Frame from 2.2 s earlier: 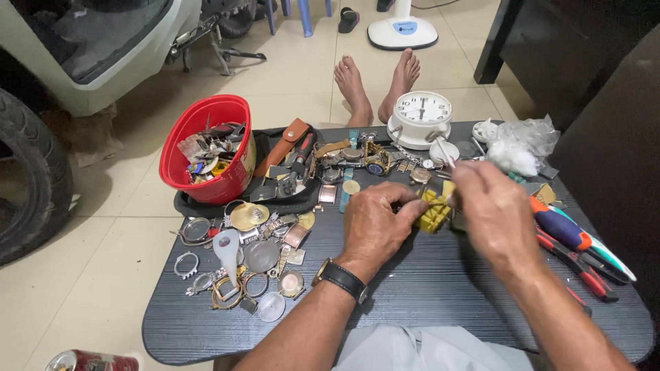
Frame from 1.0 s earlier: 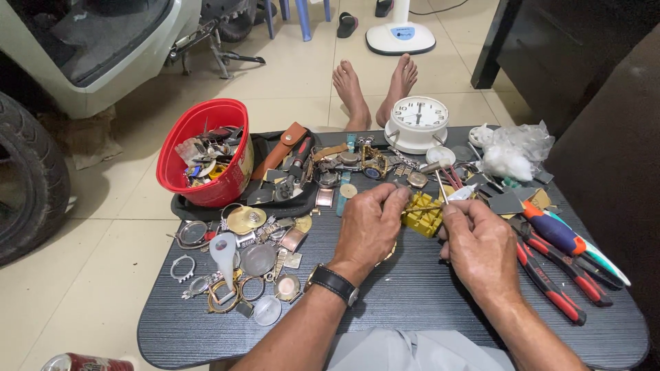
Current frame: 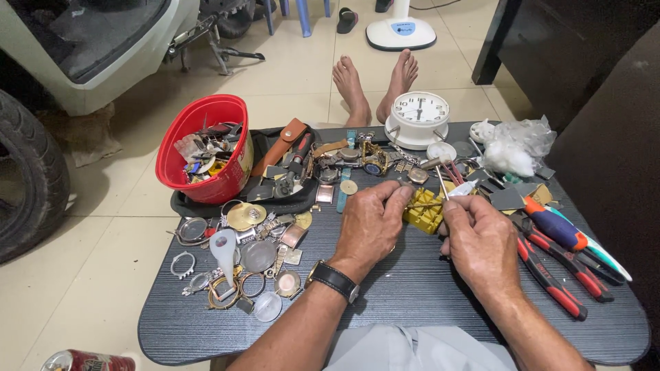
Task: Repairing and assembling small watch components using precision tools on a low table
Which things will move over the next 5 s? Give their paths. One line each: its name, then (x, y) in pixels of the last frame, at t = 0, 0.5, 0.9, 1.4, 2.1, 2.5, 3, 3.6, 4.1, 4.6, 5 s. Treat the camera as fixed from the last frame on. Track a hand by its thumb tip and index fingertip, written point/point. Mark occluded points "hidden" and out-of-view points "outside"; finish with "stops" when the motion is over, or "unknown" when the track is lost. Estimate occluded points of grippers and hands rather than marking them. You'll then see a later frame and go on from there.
small metal hammer: (442, 185) (446, 188) (448, 189) (448, 188) (449, 188) (449, 188) (450, 187) (450, 188) (430, 181) (446, 156) (448, 166)
right hand: (451, 209)/(443, 205) (425, 220)/(435, 205) (426, 220)/(441, 200) (426, 218)/(442, 200) (426, 220)/(442, 201) (427, 218)/(443, 200) (426, 219)/(441, 200) (430, 218)/(445, 202) (445, 197)/(445, 181) (464, 185)/(456, 174) (463, 188)/(463, 191)

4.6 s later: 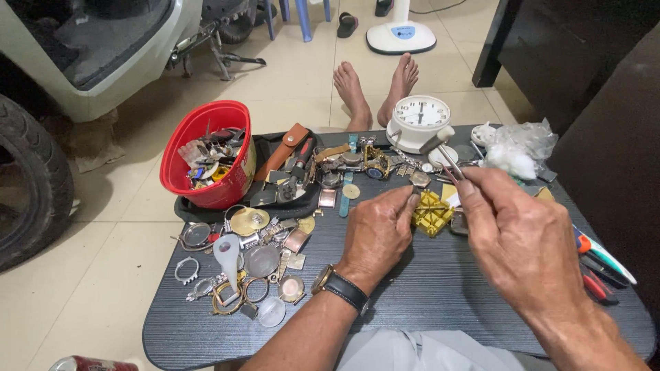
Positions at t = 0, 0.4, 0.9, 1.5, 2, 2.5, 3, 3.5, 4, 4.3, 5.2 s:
small metal hammer: (450, 161) (451, 171) (452, 171) (457, 157) (460, 190) (457, 198) (460, 197) (451, 200) (453, 202) (461, 193) (436, 186)
left hand: (412, 202)/(408, 208) (412, 202)/(414, 202) (415, 202)/(415, 200) (412, 204)/(410, 206) (410, 200)/(412, 202) (408, 200)/(408, 206) (405, 195)/(404, 209) (407, 199)/(408, 206) (403, 197)/(412, 192) (412, 202)/(415, 200) (413, 203)/(418, 195)
right hand: (468, 190)/(460, 179) (467, 193)/(467, 195) (468, 191)/(468, 215) (468, 181)/(460, 175) (461, 210)/(452, 223) (459, 217)/(449, 218) (460, 216)/(453, 217) (447, 220)/(458, 210) (444, 219)/(455, 209) (457, 215)/(459, 210) (454, 211)/(453, 217)

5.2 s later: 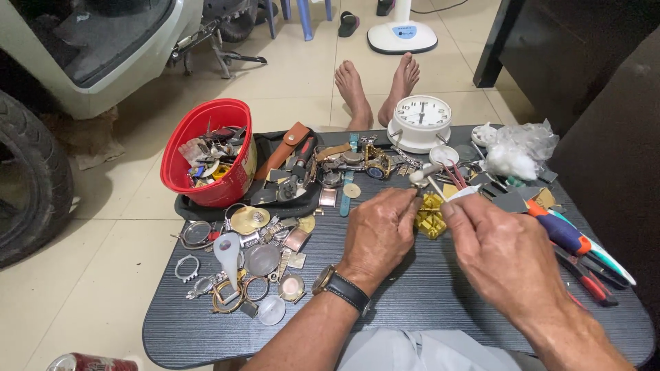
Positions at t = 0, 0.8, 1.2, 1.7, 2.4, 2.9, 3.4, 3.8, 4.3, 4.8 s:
small metal hammer: (435, 187) (451, 183) (456, 159) (457, 177) (431, 206) (429, 199) (431, 196) (434, 194) (436, 193) (435, 199)
yellow slotted holder block: (431, 215) (431, 215) (431, 215) (431, 215) (406, 219) (405, 216) (412, 219) stops
gold metal watch band: (429, 210) (431, 209) (436, 209) (435, 210) (401, 215) (400, 213) (407, 214) stops
gold wristwatch: hidden hidden hidden hidden (399, 248) (380, 216) stops
thin metal pin punch: hidden hidden hidden hidden (367, 186) (374, 192) (381, 197) (377, 196) (382, 195) (386, 195)
left hand: (412, 204)/(418, 196) (411, 204)/(415, 198) (413, 203)/(418, 198) (413, 205)/(418, 199) (368, 195)/(371, 182) (395, 217)/(380, 201) (382, 218)/(390, 212) (381, 227)/(386, 212) stops
right hand: (453, 212)/(453, 218) (465, 219)/(458, 209) (469, 192)/(468, 174) (466, 204)/(467, 192) (418, 222)/(428, 220) (423, 219)/(427, 219) (427, 217)/(427, 214) (430, 216)/(427, 213) (438, 213)/(434, 210) (433, 218)/(436, 219)

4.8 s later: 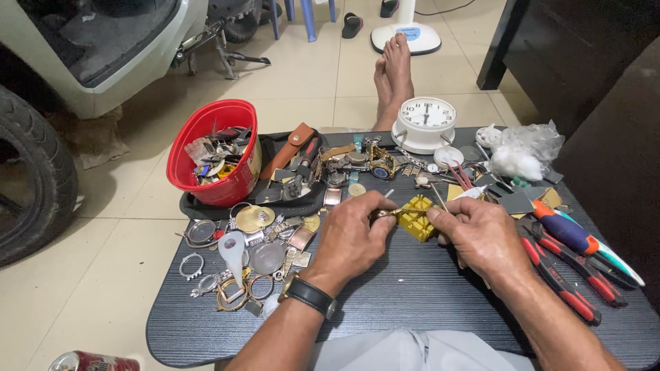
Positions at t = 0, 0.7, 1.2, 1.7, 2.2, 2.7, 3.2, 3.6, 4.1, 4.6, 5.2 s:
gold metal watch band: (412, 210) (412, 210) (412, 213) (412, 212) (415, 213) (422, 215) (429, 211) (429, 213) (423, 209) (417, 204) (415, 211)
thin metal pin punch: (389, 193) (381, 191) (387, 196) (388, 196) (389, 197) (394, 200) hidden hidden hidden (392, 178) (397, 192)
left hand: (387, 223)/(392, 211) (388, 219)/(388, 202) (392, 218)/(394, 211) (389, 218)/(394, 214) (385, 213)/(392, 212) (395, 213)/(399, 217) (408, 211)/(409, 209) (412, 208)/(414, 209) (421, 205)/(420, 208) (421, 221)/(398, 191) (422, 240)/(404, 204)
right hand: (436, 216)/(439, 217) (435, 214)/(438, 216) (432, 217)/(436, 212) (431, 213)/(438, 210) (439, 221)/(438, 213) (444, 226)/(440, 217) (449, 225)/(438, 215) (445, 226)/(437, 215) (444, 222)/(438, 213) (438, 216)/(442, 206) (432, 219)/(435, 213)

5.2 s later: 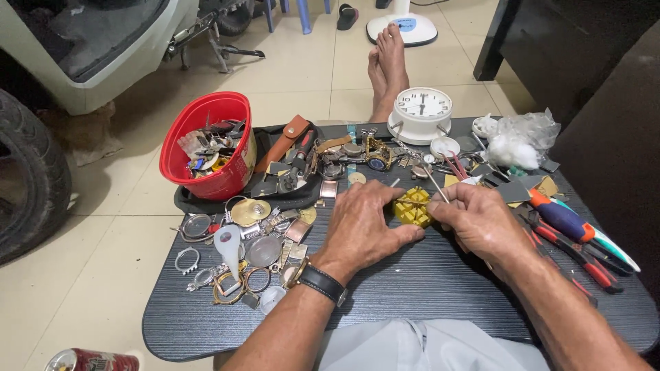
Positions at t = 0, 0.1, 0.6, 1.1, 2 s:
small metal hammer: (434, 182) (434, 182) (437, 180) (453, 176) (456, 183)
thin metal pin punch: (395, 183) (395, 183) hidden hidden (367, 206)
left hand: (421, 231)/(402, 195) (421, 230)/(402, 195) (364, 178)/(368, 166) (386, 245)/(358, 193) (370, 215)/(379, 207)
right hand: (431, 210)/(433, 204) (429, 209)/(433, 203) (434, 206)/(438, 199) (450, 200)/(453, 193) (458, 211)/(463, 201)

